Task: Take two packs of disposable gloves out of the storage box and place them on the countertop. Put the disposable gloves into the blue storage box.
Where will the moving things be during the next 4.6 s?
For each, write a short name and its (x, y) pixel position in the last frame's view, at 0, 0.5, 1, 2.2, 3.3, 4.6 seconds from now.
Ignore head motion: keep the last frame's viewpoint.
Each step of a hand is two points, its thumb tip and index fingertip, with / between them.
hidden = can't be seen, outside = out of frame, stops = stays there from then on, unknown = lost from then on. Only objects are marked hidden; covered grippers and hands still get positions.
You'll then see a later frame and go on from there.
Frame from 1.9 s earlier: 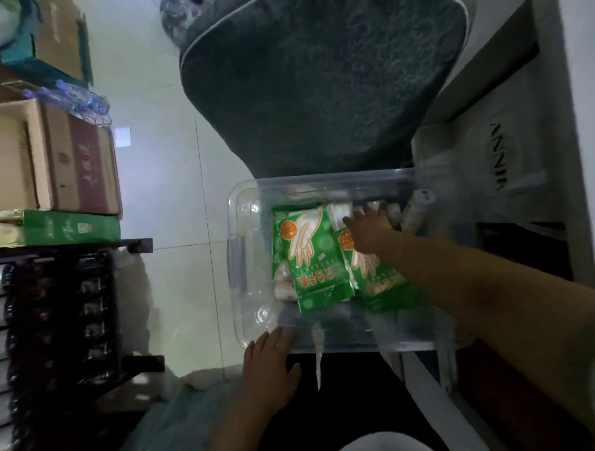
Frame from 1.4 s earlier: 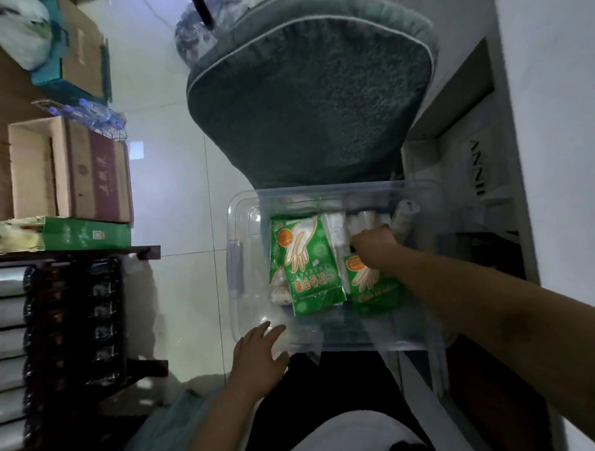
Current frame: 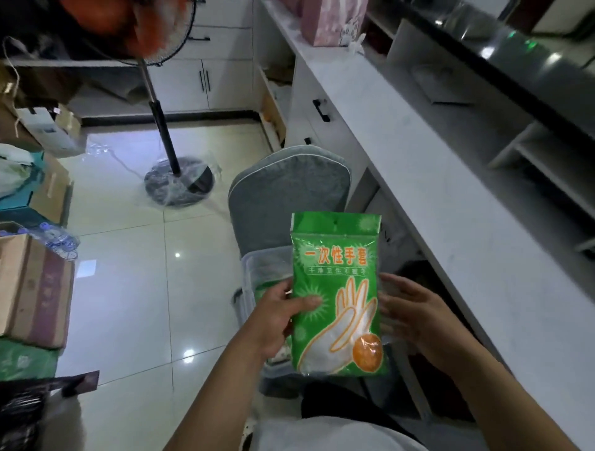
green pack of disposable gloves: (337, 296) (358, 306) (472, 266) (509, 281) (509, 281) hidden
green pack of disposable gloves: (271, 302) (271, 302) (271, 302) (300, 311) (314, 295) (535, 281)
left hand: (326, 303)/(322, 282) (350, 315)/(339, 295) (447, 275)/(446, 253) (306, 328)/(298, 329) (314, 288)/(316, 282) (490, 272)/(496, 250)
right hand: (380, 301)/(373, 278) (384, 315)/(371, 303) (491, 278)/(492, 266) (385, 355)/(372, 336) (359, 288)/(351, 260) (547, 313)/(546, 302)

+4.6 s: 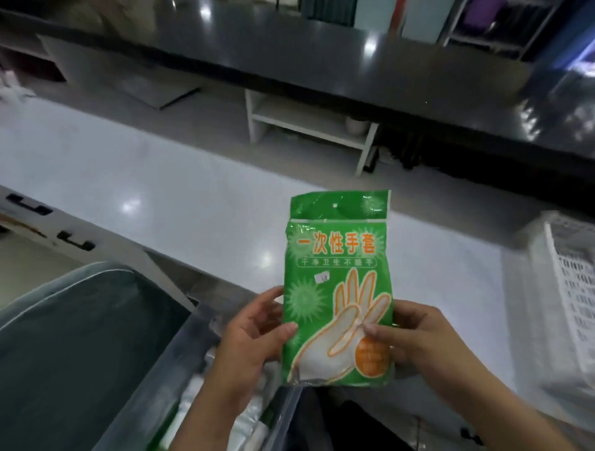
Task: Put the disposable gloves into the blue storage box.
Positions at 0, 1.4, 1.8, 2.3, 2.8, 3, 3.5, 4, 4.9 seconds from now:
green pack of disposable gloves: (338, 288) (380, 267) (519, 385) outside outside outside outside outside outside
left hand: (296, 330)/(288, 289) (348, 288)/(340, 269) (462, 399)/(451, 348) outside outside outside outside outside outside
right hand: (365, 333)/(358, 316) (395, 286)/(389, 270) (566, 442)/(546, 387) outside outside outside outside outside outside

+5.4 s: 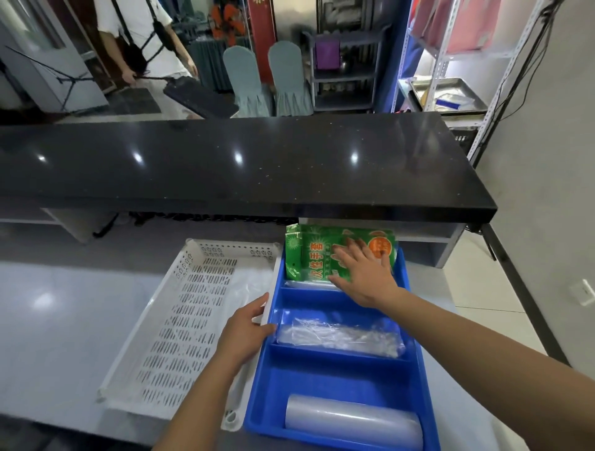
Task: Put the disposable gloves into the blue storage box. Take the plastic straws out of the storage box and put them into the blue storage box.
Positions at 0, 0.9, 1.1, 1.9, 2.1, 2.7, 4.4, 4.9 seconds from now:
left hand: (276, 324)/(266, 293) outside/(229, 408) outside/(172, 450) outside outside outside outside outside
right hand: (328, 273)/(334, 245) (310, 416)/(301, 360) outside/(243, 416) outside outside outside outside outside

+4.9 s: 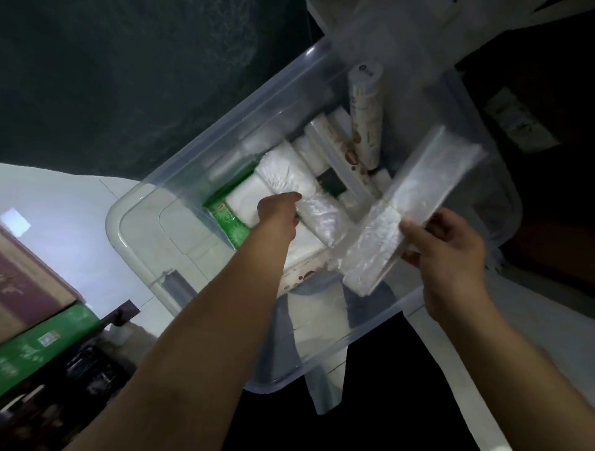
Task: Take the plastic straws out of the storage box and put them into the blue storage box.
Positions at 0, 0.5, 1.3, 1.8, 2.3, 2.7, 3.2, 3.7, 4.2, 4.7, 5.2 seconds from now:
clear bundle of plastic straws: (404, 212) (443, 233) hidden hidden hidden hidden hidden hidden hidden hidden outside
left hand: (304, 197)/(297, 201) (304, 211)/(287, 195) outside unknown
right hand: (403, 221)/(407, 208) (443, 239)/(443, 220) unknown

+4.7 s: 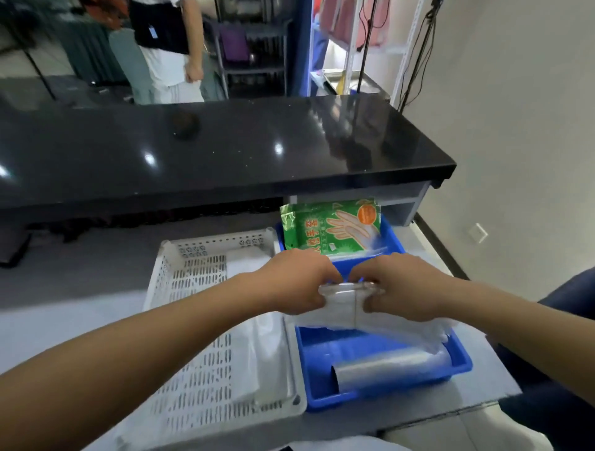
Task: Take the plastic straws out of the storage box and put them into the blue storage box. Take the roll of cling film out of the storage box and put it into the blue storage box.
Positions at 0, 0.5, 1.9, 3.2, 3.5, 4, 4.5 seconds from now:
clear bundle of plastic straws: (358, 309) (350, 264) (352, 283) hidden hidden hidden hidden
left hand: (324, 293)/(343, 285) (328, 253)/(338, 239) (330, 287)/(334, 265) outside outside outside outside
right hand: (362, 300)/(349, 285) (357, 255)/(345, 243) (381, 273)/(372, 262) outside outside outside outside

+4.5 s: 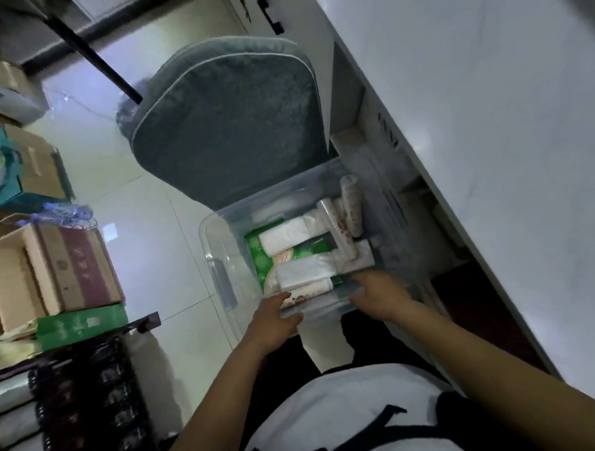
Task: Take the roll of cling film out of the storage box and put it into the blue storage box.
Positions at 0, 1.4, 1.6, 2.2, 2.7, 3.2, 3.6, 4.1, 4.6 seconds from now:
cling film roll with printed label: (337, 230) (292, 258) (289, 263) (286, 277) (274, 273) (250, 249) (287, 304) outside outside
cling film roll with printed label: (351, 206) (351, 206) (351, 206) (356, 215) (360, 223) (320, 267) (370, 356) outside outside
left hand: (302, 315)/(290, 294) (297, 247)/(292, 239) (295, 253)/(290, 243) (287, 261)/(282, 259) (264, 256)/(259, 251) (230, 242)/(237, 217) (266, 328)/(281, 282) outside unknown
right hand: (350, 294)/(353, 290) (287, 287)/(293, 275) (292, 287)/(298, 276) unknown

